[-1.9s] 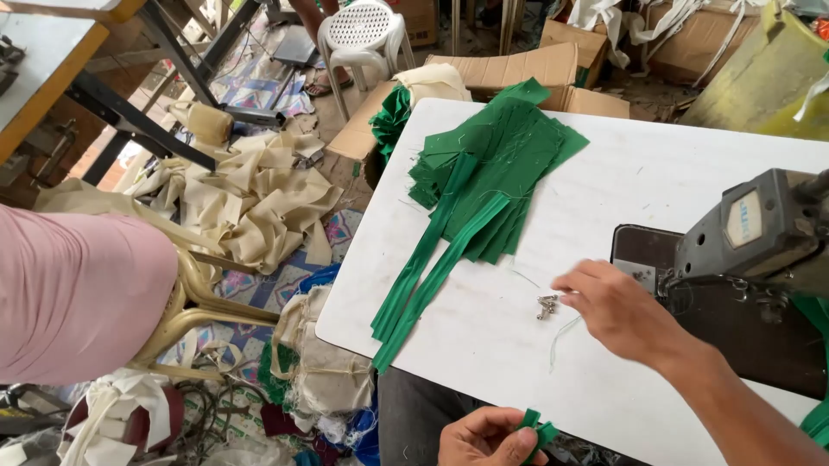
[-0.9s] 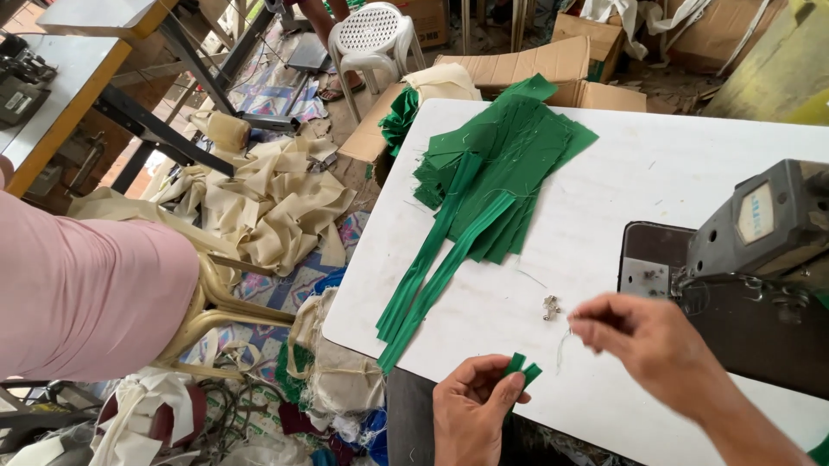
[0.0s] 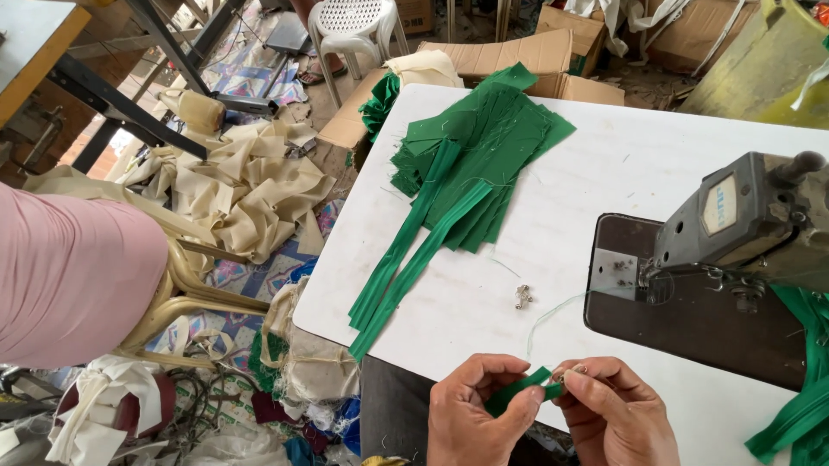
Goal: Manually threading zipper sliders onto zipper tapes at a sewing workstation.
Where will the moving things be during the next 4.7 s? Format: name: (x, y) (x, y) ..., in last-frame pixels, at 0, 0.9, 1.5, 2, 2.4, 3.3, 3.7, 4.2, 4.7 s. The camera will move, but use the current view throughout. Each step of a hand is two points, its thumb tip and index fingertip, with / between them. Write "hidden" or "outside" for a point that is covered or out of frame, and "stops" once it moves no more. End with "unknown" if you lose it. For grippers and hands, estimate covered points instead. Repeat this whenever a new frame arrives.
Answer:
green zipper tape: (526, 388) (521, 391) (519, 391) (517, 391) (520, 391) (530, 388) (535, 403) (526, 394) (527, 401)
metal zipper slider: (565, 374) (560, 375) (561, 376) (559, 374) (559, 373) (562, 386) (562, 399) (547, 389) (554, 396)
left hand: (540, 384)/(528, 366) (534, 387)/(525, 371) (532, 386)/(524, 374) (532, 383)/(523, 374) (534, 388)/(526, 376) (552, 390)/(532, 367) (553, 408)/(540, 379) (542, 385)/(541, 374) (555, 398)/(545, 380)
right hand: (575, 373)/(581, 372) (576, 374)/(587, 379) (572, 376)/(583, 383) (570, 376)/(579, 379) (569, 374)/(579, 379) (563, 382)/(568, 387) (570, 401)/(570, 398) (580, 413)/(567, 403) (561, 395)/(580, 391)

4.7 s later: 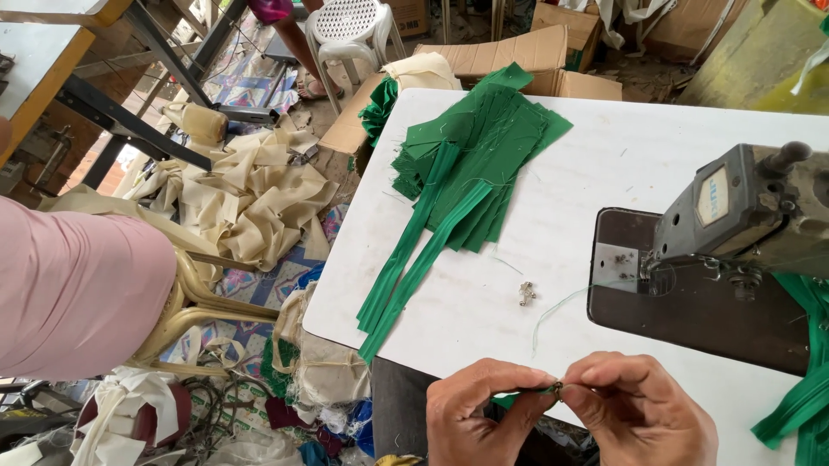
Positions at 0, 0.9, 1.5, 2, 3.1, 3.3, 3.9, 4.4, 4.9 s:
green zipper tape: (528, 392) (526, 414) (568, 420) (566, 413) (561, 420) (560, 419) (573, 418) (586, 421) (590, 418)
metal zipper slider: (557, 387) (570, 414) (574, 410) (578, 396) (570, 418) (568, 418) (576, 412) (590, 409) (607, 421)
left hand: (556, 388)/(545, 371) (557, 415)/(551, 394) (570, 414)/(556, 410) (567, 413)/(547, 380) (548, 408)/(536, 362) (552, 407)/(538, 363) (568, 403)/(541, 383) (579, 405)/(561, 376) (611, 416)/(585, 394)
right hand: (564, 386)/(582, 381) (576, 407)/(570, 410) (582, 404)/(588, 417) (584, 389)/(588, 403) (581, 408)/(584, 425) (580, 409)/(579, 424) (585, 404)/(587, 415) (599, 409)/(601, 425) (619, 418)/(618, 431)

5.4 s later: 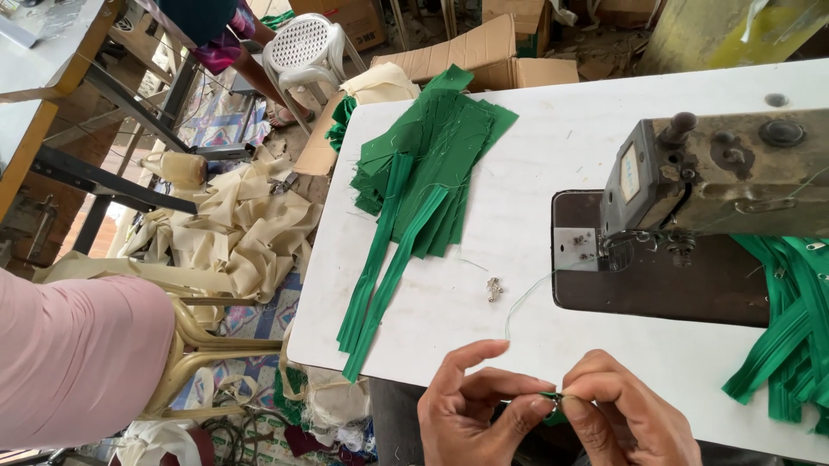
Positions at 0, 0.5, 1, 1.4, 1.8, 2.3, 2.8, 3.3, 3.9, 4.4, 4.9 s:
green zipper tape: (551, 408) (558, 406) (565, 408) (561, 414) (556, 408) (559, 414) (557, 400) (557, 397) (552, 405) (555, 402) (575, 412)
metal zipper slider: (557, 397) (566, 399) (574, 392) (570, 406) (578, 407) (587, 407) (569, 389) (574, 398) (584, 407) (583, 405) (576, 407)
left hand: (547, 392)/(510, 342) (550, 391)/(528, 357) (561, 390)/(529, 341) (562, 402)/(529, 356) (573, 408)/(549, 383) (578, 400)/(565, 399) (560, 385)/(540, 355) (579, 405)/(544, 352) (578, 409)/(567, 370) (578, 404)/(565, 368) (575, 406)/(540, 366)
right hand: (565, 394)/(572, 408) (571, 391)/(577, 410) (582, 396)/(576, 393) (575, 411)/(572, 416) (586, 409)/(592, 416) (604, 392)/(599, 413) (581, 400)/(579, 392) (584, 393)/(589, 408) (596, 406)/(595, 408) (594, 412)/(591, 406) (590, 412)/(573, 392)

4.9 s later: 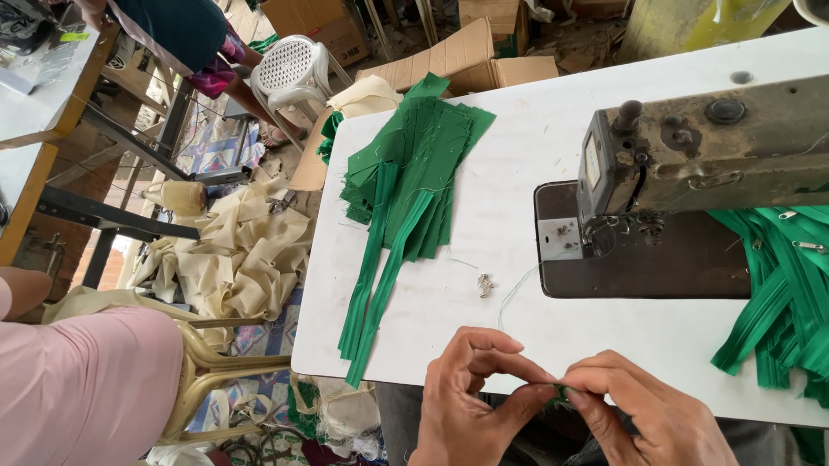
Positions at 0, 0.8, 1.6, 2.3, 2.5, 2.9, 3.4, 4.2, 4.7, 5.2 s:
green zipper tape: (556, 393) (567, 384) (554, 383) (546, 378) (543, 385) (561, 383) (559, 378) (553, 388) (569, 390) (560, 372)
left hand: (551, 386)/(515, 351) (561, 376)/(526, 353) (569, 377)/(546, 357) (559, 390)/(544, 356) (561, 389)/(554, 368) (562, 384)/(557, 380) (559, 377)/(553, 367) (568, 389)/(545, 354) (570, 390)/(550, 353) (563, 379)/(552, 381)
right hand: (574, 393)/(558, 376) (569, 395)/(563, 361) (579, 397)/(587, 374) (582, 384)/(583, 355) (575, 373)/(577, 353) (584, 374)/(589, 386) (574, 385)/(564, 356) (585, 380)/(587, 386) (587, 375)/(584, 377) (584, 369)/(583, 377)

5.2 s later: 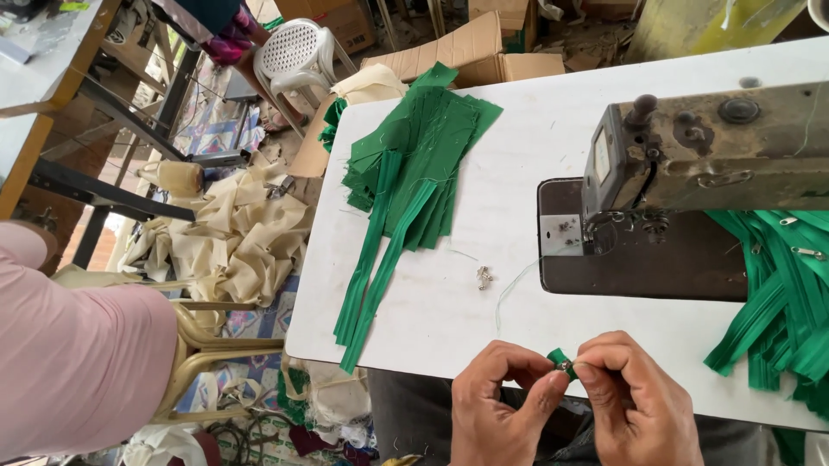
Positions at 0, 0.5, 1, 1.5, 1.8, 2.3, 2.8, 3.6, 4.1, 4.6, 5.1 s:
green zipper tape: (561, 364) (558, 374) (566, 378) (562, 375) (555, 378) (566, 385) (559, 395) (579, 409) (565, 399) (549, 401) (540, 409)
metal zipper slider: (565, 366) (565, 369) (569, 370) (570, 376) (570, 377) (570, 386) (562, 397) (580, 401) (584, 393) (564, 397) hidden
left hand: (564, 370)/(552, 372) (565, 369)/(549, 375) (565, 370)/(556, 388) (565, 376)/(556, 386) (566, 380)/(553, 389) (565, 383)/(563, 399) (555, 392)/(548, 406) (579, 409)/(568, 421) (577, 404)/(569, 412) (555, 407)/(546, 418) (557, 415)/(550, 424)
right hand: (584, 362)/(583, 370) (578, 365)/(576, 373) (580, 366)/(579, 372) (581, 365)/(582, 376) (582, 381)/(572, 370) (582, 390)/(572, 389) (567, 397)/(562, 399) (595, 399)/(598, 392) (595, 383)/(595, 397) (586, 409)/(564, 357) (575, 396)/(559, 371)

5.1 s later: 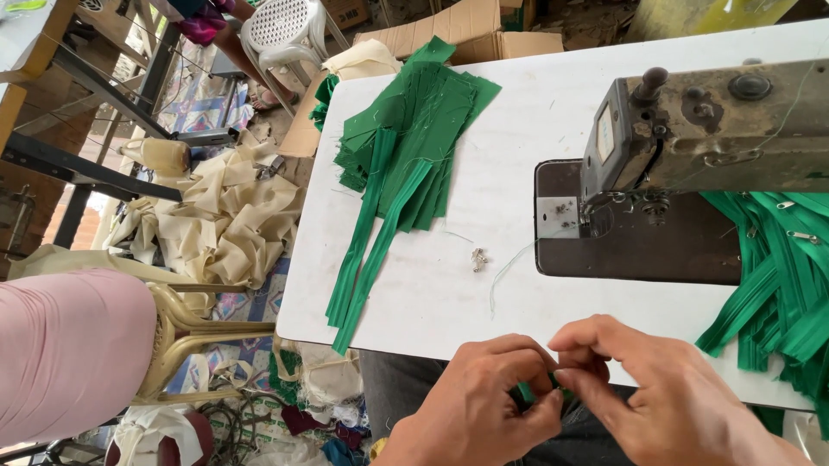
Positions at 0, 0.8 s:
green zipper tape: (535, 387) (559, 398)
right hand: (568, 375)/(552, 350) (568, 387)/(590, 409)

